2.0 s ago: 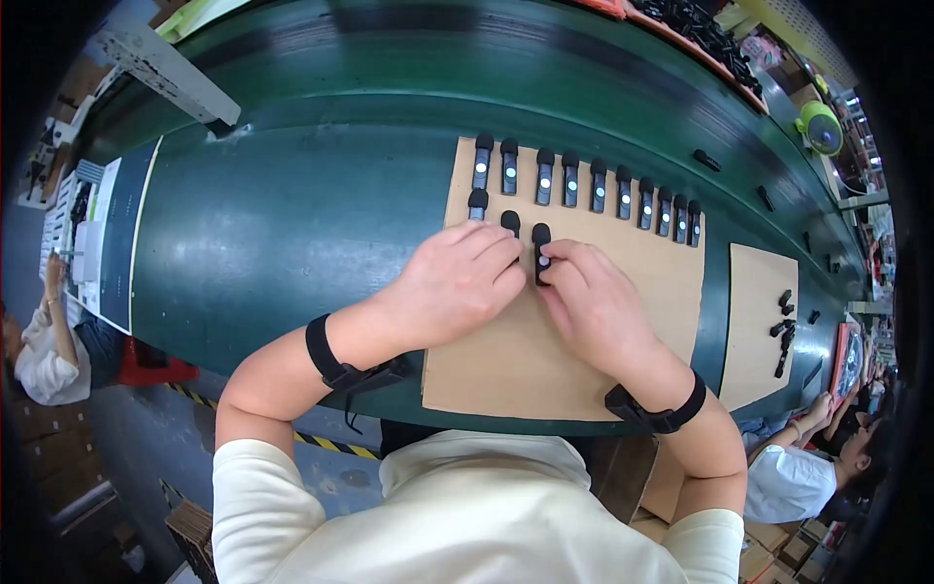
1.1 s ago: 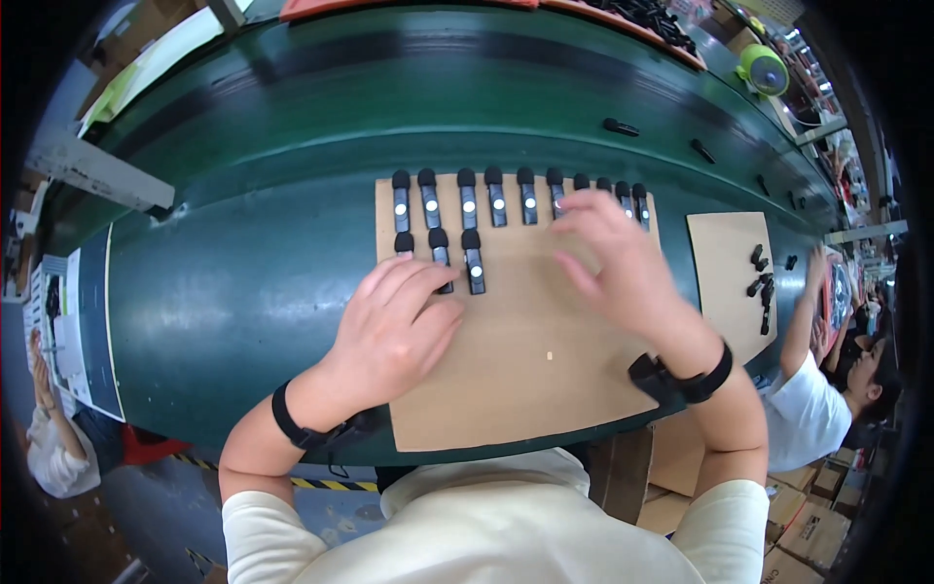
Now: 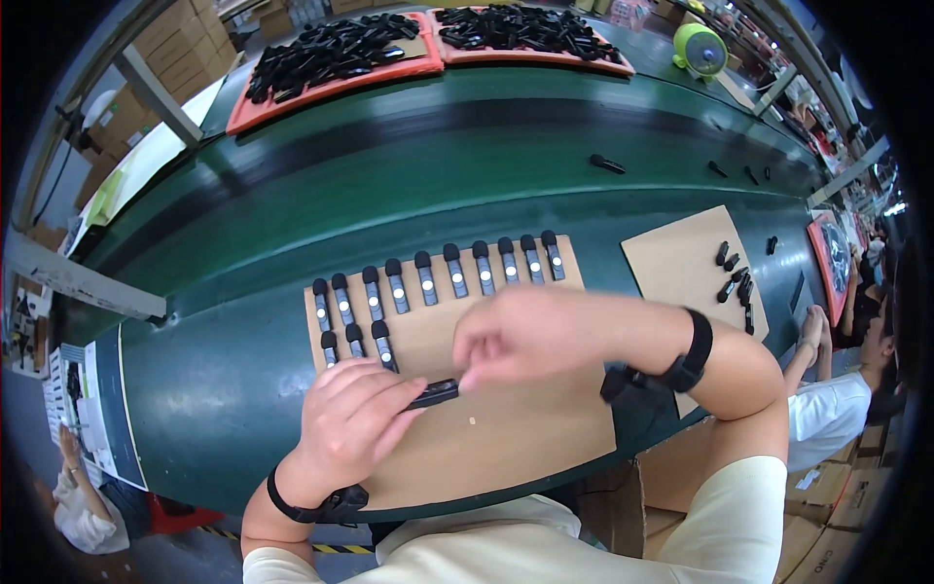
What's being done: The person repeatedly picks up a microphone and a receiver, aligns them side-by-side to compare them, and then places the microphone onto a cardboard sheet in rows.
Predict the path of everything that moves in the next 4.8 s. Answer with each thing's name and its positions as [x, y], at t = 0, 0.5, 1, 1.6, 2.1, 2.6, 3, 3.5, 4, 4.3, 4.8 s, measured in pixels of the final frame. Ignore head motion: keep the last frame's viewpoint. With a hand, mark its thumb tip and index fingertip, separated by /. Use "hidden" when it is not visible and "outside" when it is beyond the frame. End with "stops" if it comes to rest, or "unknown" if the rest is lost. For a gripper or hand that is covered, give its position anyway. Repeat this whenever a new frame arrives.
black clip-on microphone: [430, 394] [326, 434] [395, 489] [405, 552] [391, 511] [395, 492] [410, 488] [434, 493] [418, 449] [409, 397] [400, 331]
black clip-on microphone: [607, 164] [590, 168] [573, 422] [497, 520] [467, 491] [472, 473] [482, 475] [454, 487] [451, 454] [439, 347] [437, 340]
left hand: [409, 408]/[411, 385] [336, 442]/[317, 426] [395, 472]/[384, 453] [424, 515]/[416, 495] [414, 498]/[408, 478] [419, 489]/[413, 467] [427, 480]/[429, 457] [440, 486]/[438, 469] [430, 444]/[429, 426] [417, 380]/[415, 372] [417, 380]/[417, 370]
right hand: [473, 363]/[471, 345] [594, 176]/[594, 157] [559, 403]/[546, 377] [511, 493]/[508, 479] [481, 480]/[477, 464] [486, 473]/[481, 455] [505, 471]/[506, 453] [474, 477]/[466, 462] [477, 438]/[465, 419] [471, 356]/[460, 344] [462, 360]/[452, 352]

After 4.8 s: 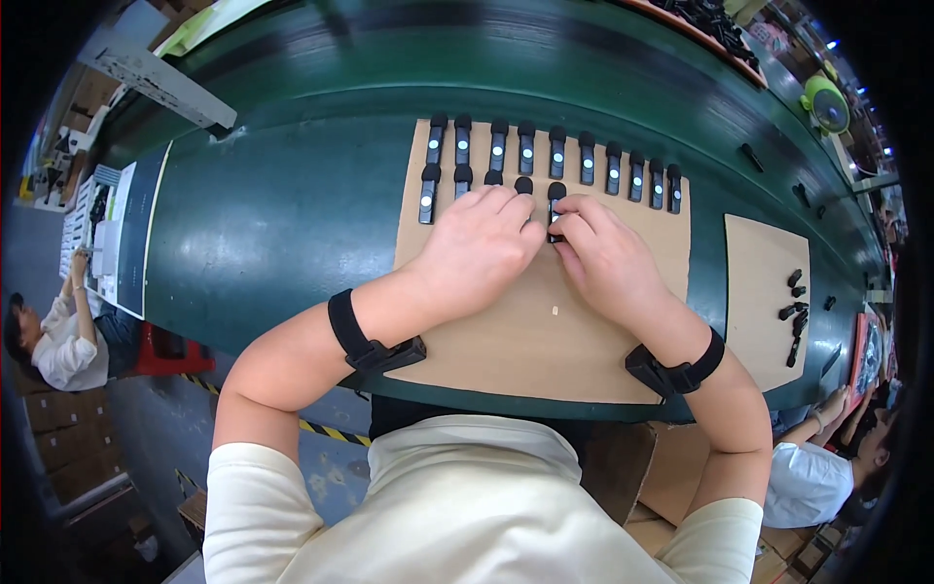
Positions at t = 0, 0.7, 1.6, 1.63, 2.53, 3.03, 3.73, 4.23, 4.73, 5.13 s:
black clip-on microphone: [750, 156] [750, 156] [671, 364] [667, 363] [604, 344] [543, 370] [535, 364] [533, 365] [542, 365] [559, 367]
black clip-on microphone: [801, 194] [801, 194] [801, 194] [801, 194] [767, 339] [619, 366] [606, 370] [611, 372] [620, 375] [582, 361]
left hand: [517, 247]/[522, 236] [493, 288]/[502, 269] [568, 362]/[589, 340] [568, 372]/[591, 351] [534, 342]/[542, 317] [527, 377]/[535, 344] [505, 372]/[522, 344] [510, 378]/[524, 351] [516, 368]/[547, 345] [529, 367]/[552, 347]
right hand: [566, 247]/[562, 232] [712, 181]/[717, 159] [630, 350]/[629, 326] [633, 357]/[633, 334] [763, 340]/[768, 334] [605, 383]/[624, 353] [585, 380]/[599, 352] [587, 382]/[602, 355] [609, 384]/[627, 358] [579, 372]/[583, 344]

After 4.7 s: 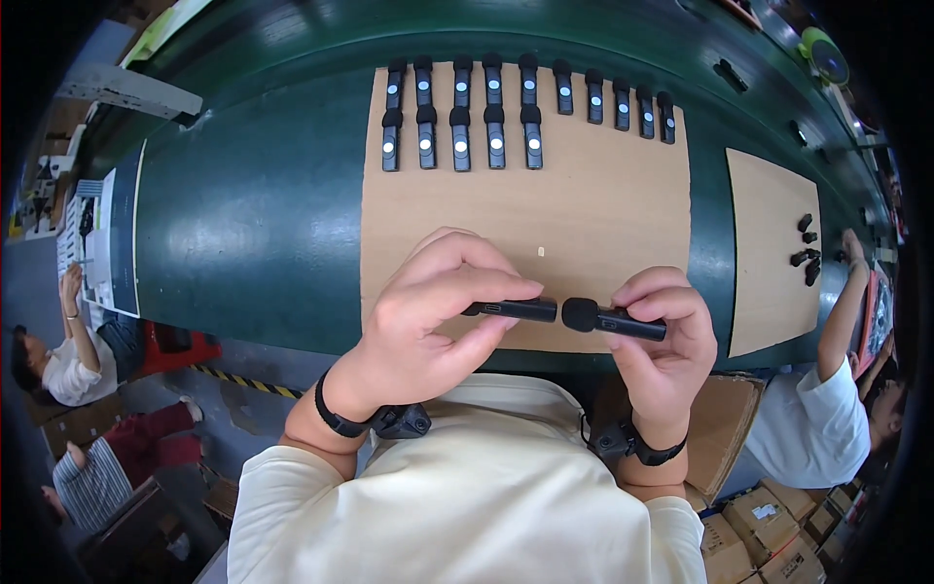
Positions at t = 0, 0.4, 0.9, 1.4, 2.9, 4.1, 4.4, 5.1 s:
black clip-on microphone: [511, 310] [533, 310] [563, 229] [567, 147] stops
black clip-on microphone: [613, 320] [568, 306] [619, 229] [607, 168] [600, 144] stops
black clip-on microphone: [733, 77] [733, 77] [733, 77] [733, 77] [633, 166] [518, 251] [480, 290] [474, 299]
black clip-on microphone: [798, 134] [798, 134] [798, 134] [798, 134] [798, 134] [674, 278] [610, 289] [578, 302]
left hand: [495, 318]/[525, 289] [511, 316]/[532, 290] [550, 237]/[561, 212] [553, 212]/[567, 194] [555, 209]/[582, 159] [523, 283]/[525, 243] [497, 312]/[501, 268] [476, 317]/[488, 282]
right hand: [603, 331]/[621, 300] [569, 319]/[568, 285] [628, 242]/[627, 210] [615, 204]/[614, 190] [625, 216]/[603, 194] [657, 293]/[658, 264] [597, 305]/[612, 270] [565, 323]/[573, 290]

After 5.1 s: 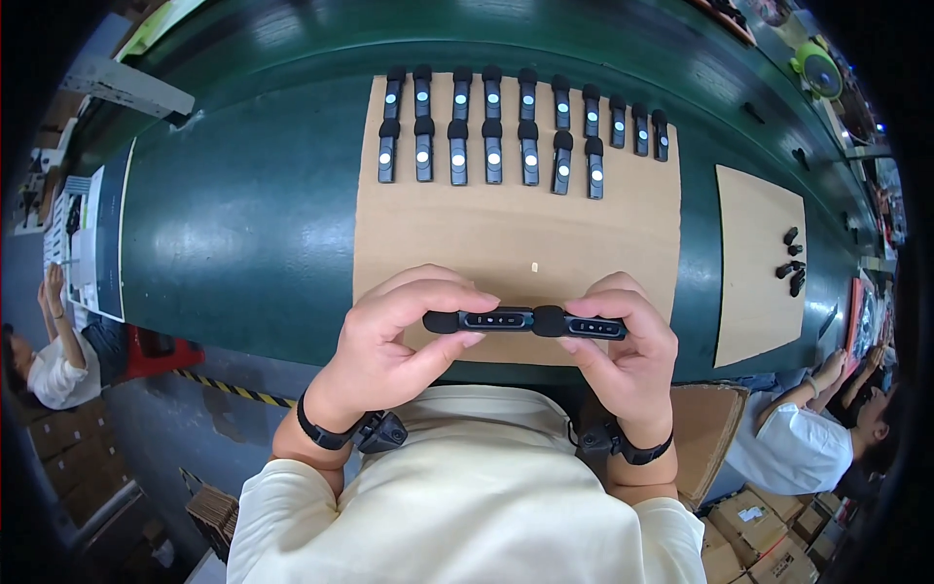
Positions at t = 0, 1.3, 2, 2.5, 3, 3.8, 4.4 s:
black clip-on microphone: [479, 321] [504, 315] [593, 290] [631, 174] [619, 162] [617, 176] [617, 176]
black clip-on microphone: [579, 324] [592, 316] [640, 304] [663, 198] [649, 184] stops
black clip-on microphone: [753, 112] [753, 112] [753, 112] [753, 112] [753, 112] [753, 112] [679, 178]
left hand: [471, 334]/[486, 300] [487, 322]/[508, 298] [559, 296]/[588, 268] [614, 234]/[625, 220] [609, 224]/[617, 209] [620, 281]/[637, 261] [547, 295]/[562, 268]
right hand: [558, 339]/[568, 308] [596, 335]/[613, 304] [627, 313]/[640, 284] [663, 229]/[668, 218] [644, 230]/[649, 220] [682, 87]/[686, 64] [704, 198]/[690, 179]

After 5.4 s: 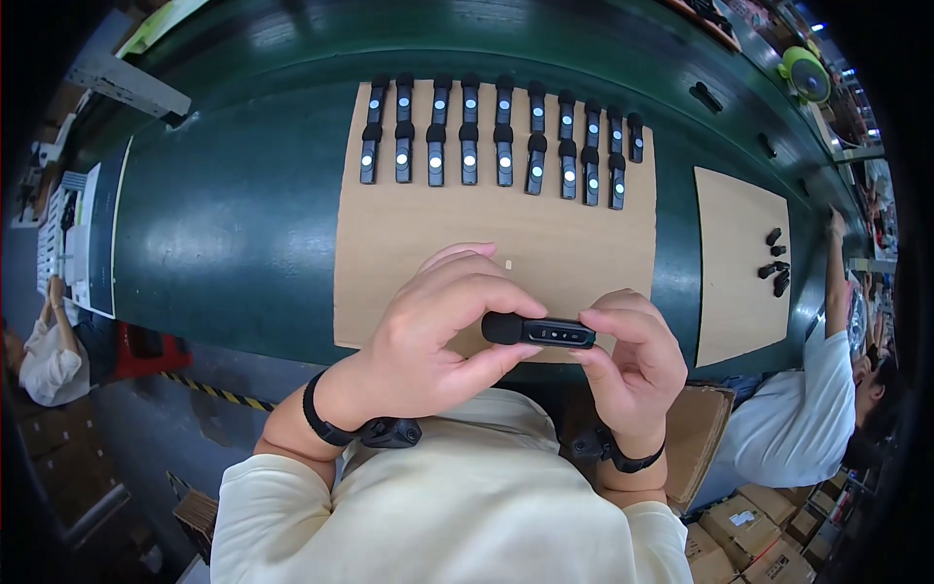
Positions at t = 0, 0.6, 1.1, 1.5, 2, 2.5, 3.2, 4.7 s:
black clip-on microphone: [539, 331] [534, 313] [533, 319] [534, 316] [546, 324] [653, 216] [642, 190] [641, 188]
black clip-on microphone: [706, 96] [706, 96] [706, 96] [706, 96] [706, 96] [706, 96] [706, 96] [585, 33]
black clip-on microphone: [766, 145] [766, 145] [766, 145] [766, 145] [766, 145] [766, 145] [766, 145] [695, 69]
left hand: [522, 350]/[534, 311] [530, 340]/[532, 301] [516, 331]/[535, 306] [516, 329]/[531, 304] [525, 338]/[538, 308] [496, 309]/[501, 280] [454, 298]/[456, 274] [566, 26]/[562, 21]
right hand: [567, 349]/[586, 316] [562, 333]/[585, 305] [557, 328]/[573, 319] [623, 394]/[635, 364] [549, 346]/[574, 318] [659, 241]/[669, 223] [643, 223]/[650, 213] [696, 82]/[694, 71]

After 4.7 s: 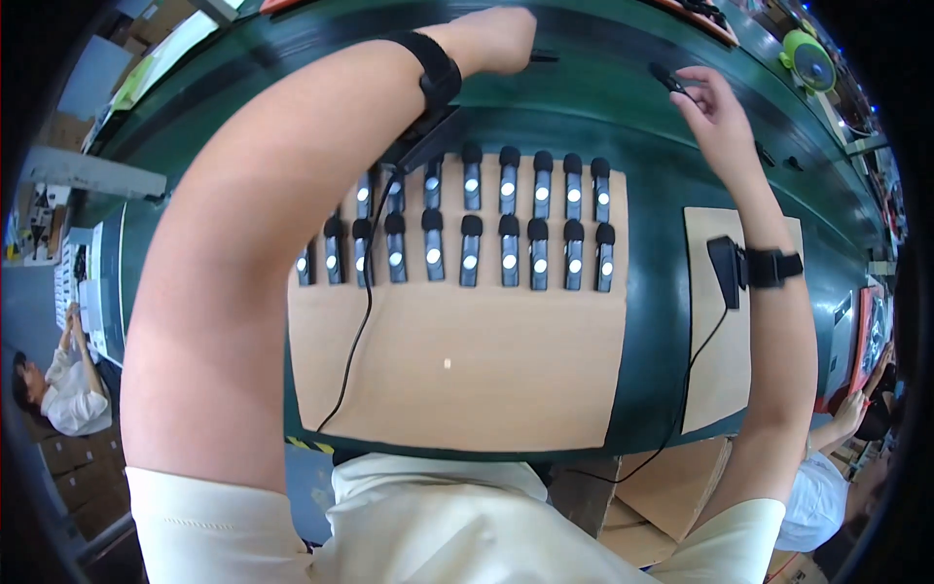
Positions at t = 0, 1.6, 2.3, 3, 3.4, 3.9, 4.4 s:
black clip-on microphone: [539, 57] [335, 467] [368, 422] [371, 434] [356, 422] [321, 351] [327, 319]
black clip-on microphone: [671, 82] [312, 567] [339, 491] [327, 521] [252, 477] [244, 372] [258, 346]
left hand: [516, 53]/[512, 47] [338, 482]/[324, 464] [368, 436]/[360, 411] [360, 442]/[356, 431] [345, 427]/[336, 413] [311, 367]/[300, 348] [324, 370]/[322, 353]
right hand: [677, 96]/[675, 82] [416, 484]/[404, 475] [449, 433]/[445, 414] [461, 459]/[446, 443] [386, 430]/[351, 417] [370, 357]/[344, 340] [376, 365]/[354, 352]

